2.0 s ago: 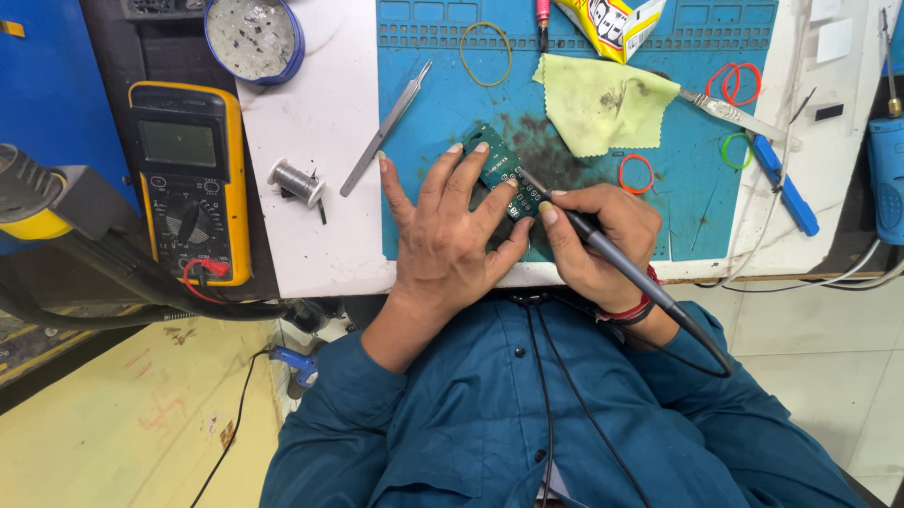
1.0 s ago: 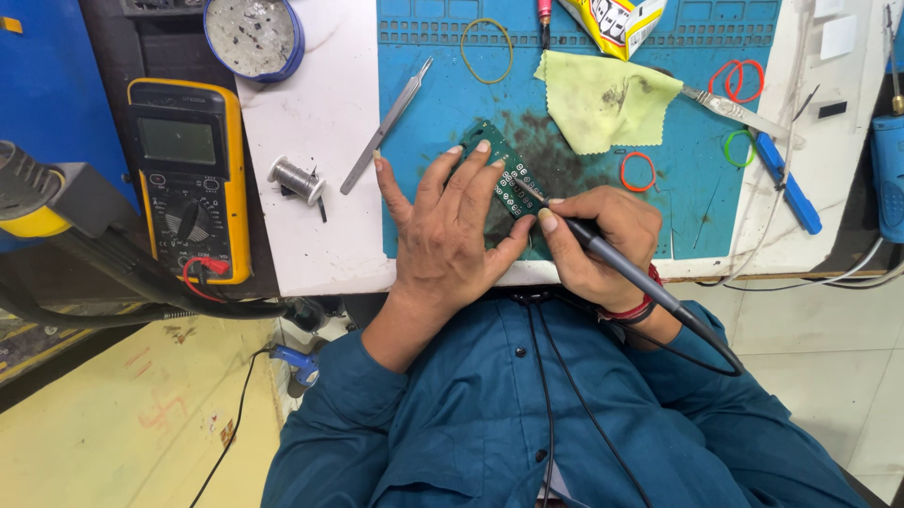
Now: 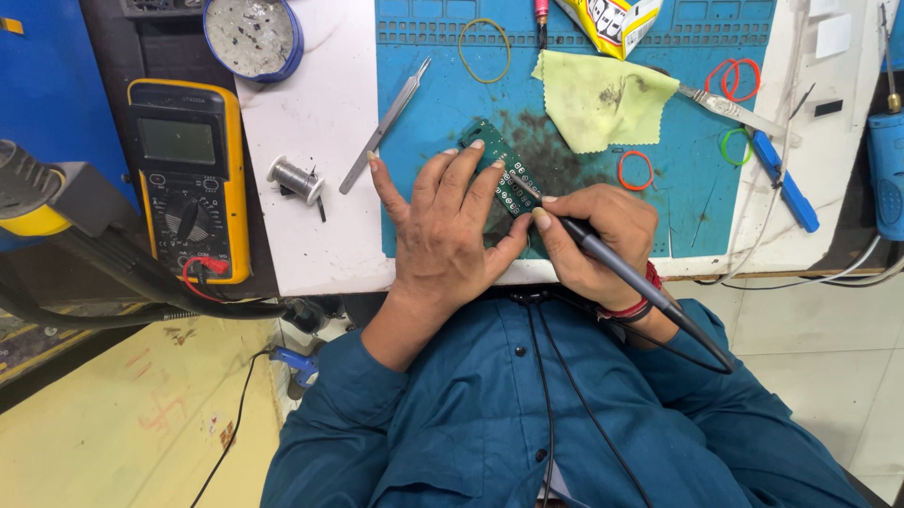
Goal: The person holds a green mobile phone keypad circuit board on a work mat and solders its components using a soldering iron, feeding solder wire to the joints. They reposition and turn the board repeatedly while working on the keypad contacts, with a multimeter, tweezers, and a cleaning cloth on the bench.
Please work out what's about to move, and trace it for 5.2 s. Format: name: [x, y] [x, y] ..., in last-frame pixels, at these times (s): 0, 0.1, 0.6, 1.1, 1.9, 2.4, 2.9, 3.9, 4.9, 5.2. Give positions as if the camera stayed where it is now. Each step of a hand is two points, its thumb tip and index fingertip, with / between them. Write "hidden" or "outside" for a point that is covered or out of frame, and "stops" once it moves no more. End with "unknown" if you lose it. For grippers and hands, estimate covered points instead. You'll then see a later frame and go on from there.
gray soldering iron: [596, 247] [599, 244] [597, 243] [594, 245] [598, 242] [625, 229] [616, 227] [592, 249] stops
left hand: [527, 221]/[495, 168] [526, 221]/[495, 167] [525, 220]/[496, 166] [525, 219]/[496, 164] [527, 217]/[498, 163] [503, 201]/[501, 142] [497, 196]/[483, 139] [507, 200]/[489, 142] stops
right hand: [542, 209]/[554, 201] [542, 208]/[554, 199] [542, 208]/[554, 198] [541, 206]/[553, 197] [545, 202]/[556, 197] [575, 183]/[594, 169] [559, 191]/[569, 177] [536, 209]/[551, 197] stops

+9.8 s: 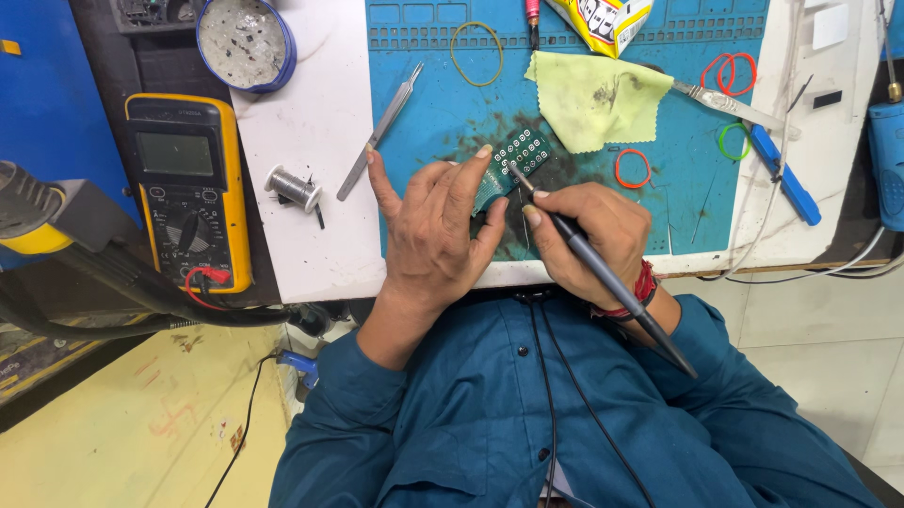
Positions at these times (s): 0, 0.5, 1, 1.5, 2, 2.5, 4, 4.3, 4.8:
gray soldering iron: [586, 253] [583, 250] [579, 249] [579, 248] [577, 248] [575, 249] [583, 248] [605, 236] [606, 236]
right hand: [530, 210]/[544, 197] [526, 210]/[542, 195] [521, 212]/[535, 194] [522, 210]/[537, 193] [519, 213]/[535, 193] [519, 211]/[535, 191] [527, 208]/[541, 192] [547, 198]/[558, 187] [547, 197]/[558, 191]

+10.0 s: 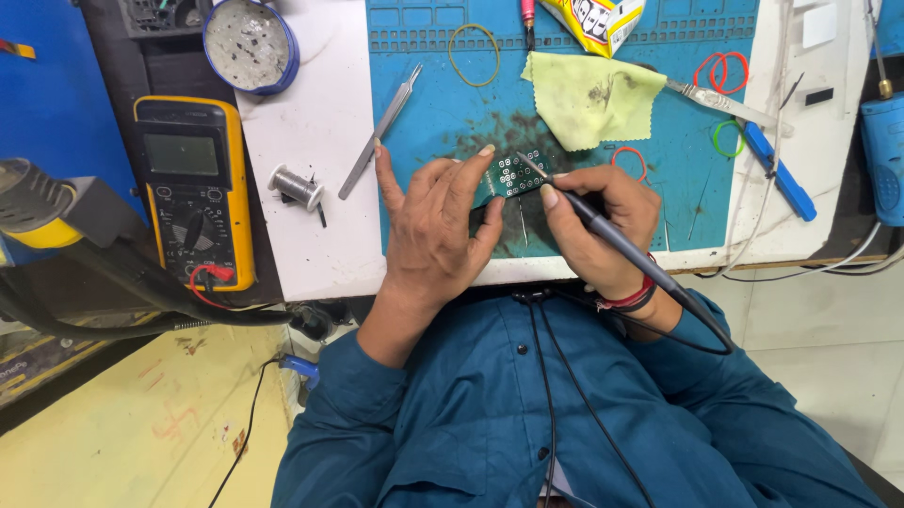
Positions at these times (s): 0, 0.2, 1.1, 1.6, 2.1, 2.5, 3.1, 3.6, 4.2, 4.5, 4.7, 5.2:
green keypad circuit board: [494, 181] [493, 179] [488, 154] [487, 155] [478, 148] stops
gray soldering iron: [605, 230] [618, 224] [585, 231] [603, 229] [594, 242] stops
left hand: [499, 203]/[485, 145] [493, 203]/[485, 146] [474, 184]/[464, 167] [521, 200]/[464, 141] [513, 207]/[493, 170] [509, 203]/[496, 175] [507, 204]/[495, 176] [508, 204]/[496, 177] [505, 204]/[494, 175] stops
right hand: [548, 190]/[560, 180] [560, 188]/[573, 179] [543, 201]/[554, 170] [556, 184]/[569, 175] [544, 202]/[557, 196] [540, 204]/[552, 196] [539, 204]/[552, 195] [540, 202]/[553, 194] [538, 206]/[551, 197] stops

